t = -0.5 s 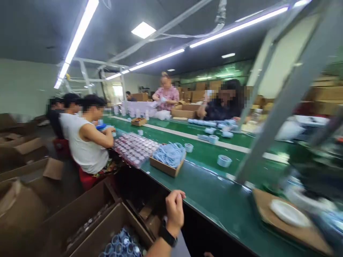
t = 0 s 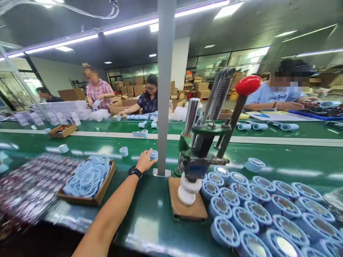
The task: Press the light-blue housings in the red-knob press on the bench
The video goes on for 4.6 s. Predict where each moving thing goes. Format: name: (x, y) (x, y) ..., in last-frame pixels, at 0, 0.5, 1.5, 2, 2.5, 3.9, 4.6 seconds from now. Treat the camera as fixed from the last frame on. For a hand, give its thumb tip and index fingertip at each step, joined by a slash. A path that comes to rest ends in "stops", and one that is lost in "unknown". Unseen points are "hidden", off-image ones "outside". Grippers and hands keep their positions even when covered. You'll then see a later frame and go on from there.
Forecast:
light-blue round housing: (137, 154) (137, 144) (150, 176) (139, 183) (155, 247) (174, 236) (174, 225)
light-blue slotted ring cover: hidden hidden hidden hidden hidden (146, 220) (173, 228)

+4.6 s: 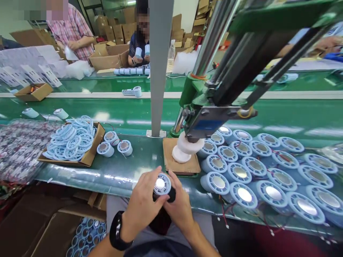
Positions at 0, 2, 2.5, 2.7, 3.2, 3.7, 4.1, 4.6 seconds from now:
light-blue round housing: (162, 185) hidden hidden hidden (173, 152) (141, 157) (147, 148) (147, 148)
light-blue round housing: (125, 148) (125, 148) (125, 148) (125, 148) (125, 148) (125, 148) (123, 146) (143, 179)

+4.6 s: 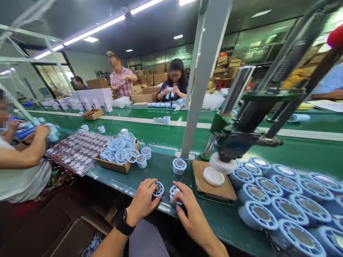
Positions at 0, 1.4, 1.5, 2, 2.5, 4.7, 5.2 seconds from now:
light-blue round housing: (176, 194) (188, 199) (187, 199) (186, 199) (198, 174) (168, 171) (175, 164)
light-blue slotted ring cover: (157, 188) (189, 196) (189, 196) (188, 197) hidden hidden hidden
left hand: (157, 195)/(159, 192) (188, 206)/(190, 179) (187, 205)/(189, 179) (190, 205)/(185, 179) (206, 184)/(202, 167) (172, 179)/(166, 165) (130, 161)/(137, 154)
right hand: (179, 204)/(172, 202) (190, 203)/(201, 182) (189, 203)/(202, 182) (191, 209)/(188, 186) outside unknown

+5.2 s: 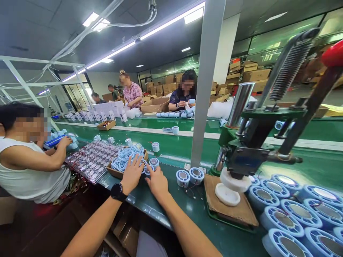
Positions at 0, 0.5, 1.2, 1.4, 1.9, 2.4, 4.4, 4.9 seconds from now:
light-blue round housing: (148, 171) (185, 212) (204, 226) (206, 225) (205, 222) (206, 223) (208, 199) (167, 179)
light-blue slotted ring cover: hidden (162, 194) (197, 215) (205, 215) (205, 220) (206, 221) hidden hidden
light-blue slotted ring cover: hidden (169, 194) (179, 195) stops
red-knob press lever: (333, 56) (333, 56) (333, 56) (333, 56) hidden hidden (330, 53) (342, 48)
left hand: (138, 172)/(145, 165) (160, 189)/(166, 183) (194, 209)/(199, 203) (201, 213)/(207, 204) (204, 233)/(205, 209) (206, 232)/(204, 209) (206, 205)/(199, 181) (173, 161)/(176, 151)
right hand: (149, 179)/(147, 165) (193, 229)/(177, 210) (203, 232)/(202, 208) (206, 232)/(200, 212) (211, 240)/(211, 208) (210, 236)/(208, 206) (331, 28)/(308, 57) unknown

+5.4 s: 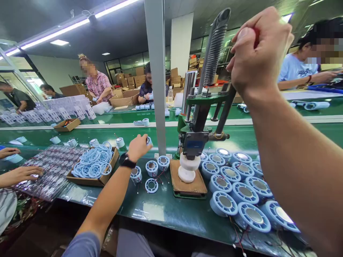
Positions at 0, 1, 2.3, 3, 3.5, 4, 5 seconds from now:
light-blue round housing: (125, 159) (125, 159) (125, 159) (125, 159) (125, 159) (125, 159) (133, 220)
light-blue round housing: (148, 141) (172, 206) (172, 183) (186, 172) (186, 172) (155, 188) (141, 164)
light-blue slotted ring cover: (152, 186) (157, 194) hidden hidden hidden hidden hidden
left hand: (151, 148)/(150, 143) (158, 200)/(154, 184) (175, 189)/(170, 173) (195, 178)/(183, 153) (195, 175)/(179, 153) (157, 195)/(152, 177) (128, 228)/(137, 214)
right hand: (246, 29)/(235, 39) (169, 209)/(171, 193) (226, 130)/(227, 106) unknown

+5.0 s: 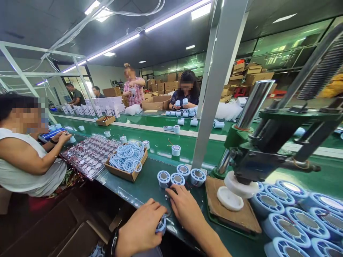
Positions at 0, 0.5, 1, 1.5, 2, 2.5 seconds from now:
light-blue round housing: (160, 224) (183, 209) (196, 218) (201, 222) stops
light-blue slotted ring cover: hidden hidden (140, 159) (202, 220) stops
left hand: (159, 231)/(168, 220) (151, 181)/(157, 171) (142, 165)/(143, 164) (199, 232)/(205, 204) (196, 230)/(201, 198) (204, 231)/(200, 206)
right hand: (175, 198)/(166, 190) (184, 202)/(179, 188) (200, 227)/(193, 207) (204, 233)/(211, 208) (201, 230)/(214, 206) (219, 236)/(210, 205)

